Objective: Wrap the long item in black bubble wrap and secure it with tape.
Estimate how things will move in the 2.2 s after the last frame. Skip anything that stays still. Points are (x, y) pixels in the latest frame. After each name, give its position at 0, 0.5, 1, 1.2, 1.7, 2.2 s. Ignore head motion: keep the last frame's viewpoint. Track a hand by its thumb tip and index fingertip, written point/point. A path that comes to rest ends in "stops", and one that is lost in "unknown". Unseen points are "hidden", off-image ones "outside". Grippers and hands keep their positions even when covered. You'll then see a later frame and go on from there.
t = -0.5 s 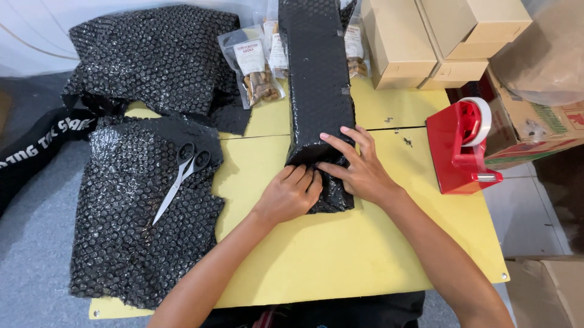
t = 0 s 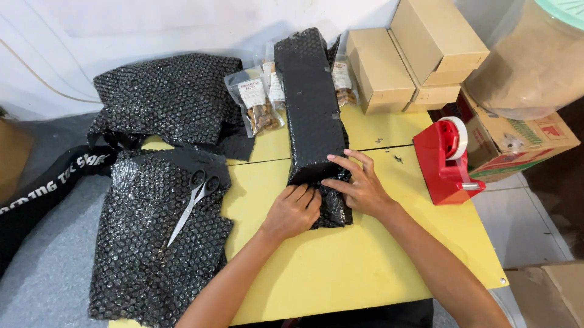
left hand: (322, 203)/(320, 194) (320, 205)/(322, 198) (321, 205)/(318, 209) (317, 208)/(321, 199) (305, 193)/(308, 199) (305, 200)/(310, 203)
right hand: (350, 176)/(324, 183) (357, 183)/(330, 187) (356, 178)/(328, 183) (351, 179)/(327, 183) (354, 179)/(333, 186) (328, 195)/(320, 197)

